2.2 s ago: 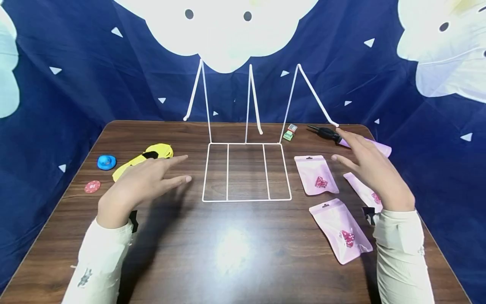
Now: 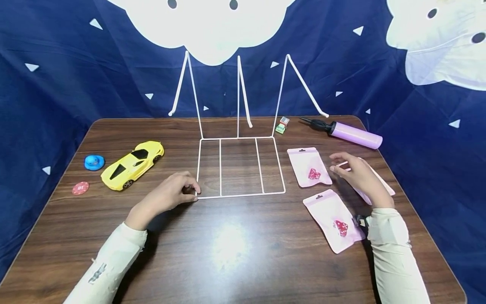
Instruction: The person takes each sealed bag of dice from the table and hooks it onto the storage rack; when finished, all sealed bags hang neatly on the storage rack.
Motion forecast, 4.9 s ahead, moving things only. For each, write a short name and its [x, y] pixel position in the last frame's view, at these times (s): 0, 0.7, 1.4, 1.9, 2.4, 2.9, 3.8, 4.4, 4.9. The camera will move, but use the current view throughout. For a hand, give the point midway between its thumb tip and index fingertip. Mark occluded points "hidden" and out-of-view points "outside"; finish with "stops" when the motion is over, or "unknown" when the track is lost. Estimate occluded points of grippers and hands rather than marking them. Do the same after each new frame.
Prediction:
pink sealed bag of red dice: [309, 166] [309, 166] [308, 166] [308, 167] [310, 166] [311, 165] [332, 140] [350, 132] [368, 125]
right hand: [326, 163] [323, 169] [321, 170] [320, 170] [322, 171] [323, 167] [345, 150] [364, 144] [382, 140]

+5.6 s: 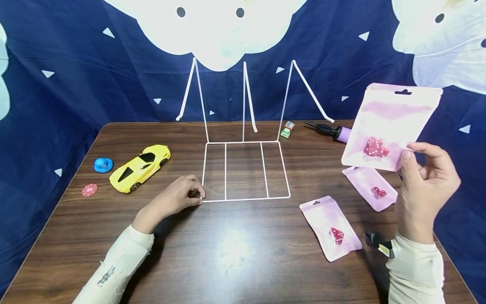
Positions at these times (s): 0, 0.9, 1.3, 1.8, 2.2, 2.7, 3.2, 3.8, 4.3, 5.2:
pink sealed bag of red dice: [388, 127] [385, 138] [360, 143] [339, 148] [322, 152] [305, 154] [287, 156] [275, 155] [261, 157] [225, 153]
left hand: [196, 201] [196, 202] [196, 201] [196, 202] [196, 202] [196, 201] [196, 201] [185, 199] [164, 192] [140, 182]
right hand: [403, 146] [394, 157] [371, 159] [352, 163] [335, 167] [321, 167] [307, 167] [296, 165] [283, 165] [251, 161]

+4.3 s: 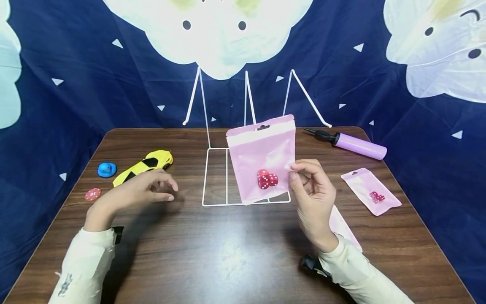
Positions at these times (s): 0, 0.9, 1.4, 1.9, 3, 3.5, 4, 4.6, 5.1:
pink sealed bag of red dice: [263, 160] [229, 156] [208, 157] [192, 156] [195, 153] [194, 132] stops
left hand: [167, 196] [144, 186] [143, 185] [144, 185] [145, 185] [146, 185] [145, 183] [149, 182] [158, 185]
right hand: [284, 168] [253, 165] [235, 166] [222, 164] [219, 159] [224, 159] stops

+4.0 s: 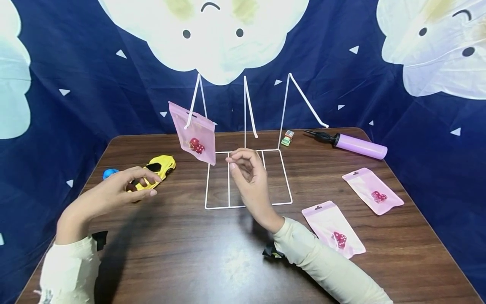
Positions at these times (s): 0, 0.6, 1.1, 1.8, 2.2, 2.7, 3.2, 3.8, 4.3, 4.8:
left hand: [149, 187] [153, 186] [161, 189] [173, 195] [182, 198] [191, 200] [199, 206] stops
right hand: [225, 162] [226, 163] [227, 163] [233, 161] [239, 163] [236, 166] [236, 167] [238, 166] [254, 162] [270, 164]

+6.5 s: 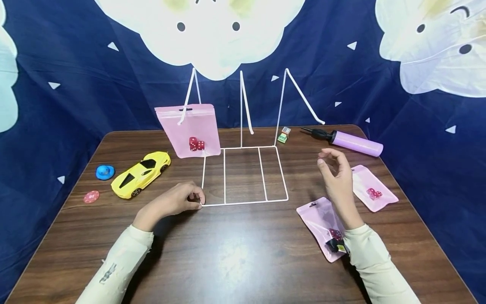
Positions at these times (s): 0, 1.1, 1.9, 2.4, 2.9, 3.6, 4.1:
right hand: [317, 156] [355, 157] [372, 168] [381, 173] [393, 178] [390, 182] [387, 185]

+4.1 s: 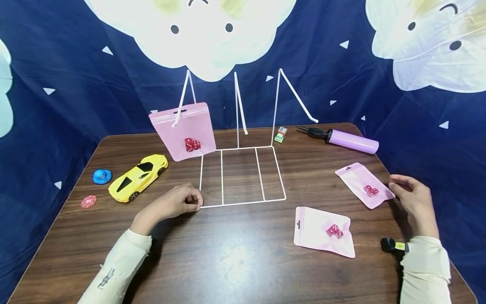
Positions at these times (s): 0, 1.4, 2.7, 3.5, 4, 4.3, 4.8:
pink sealed bag of red dice: [365, 185] [363, 185] [367, 186] [361, 179] [362, 174] [365, 169] [367, 167]

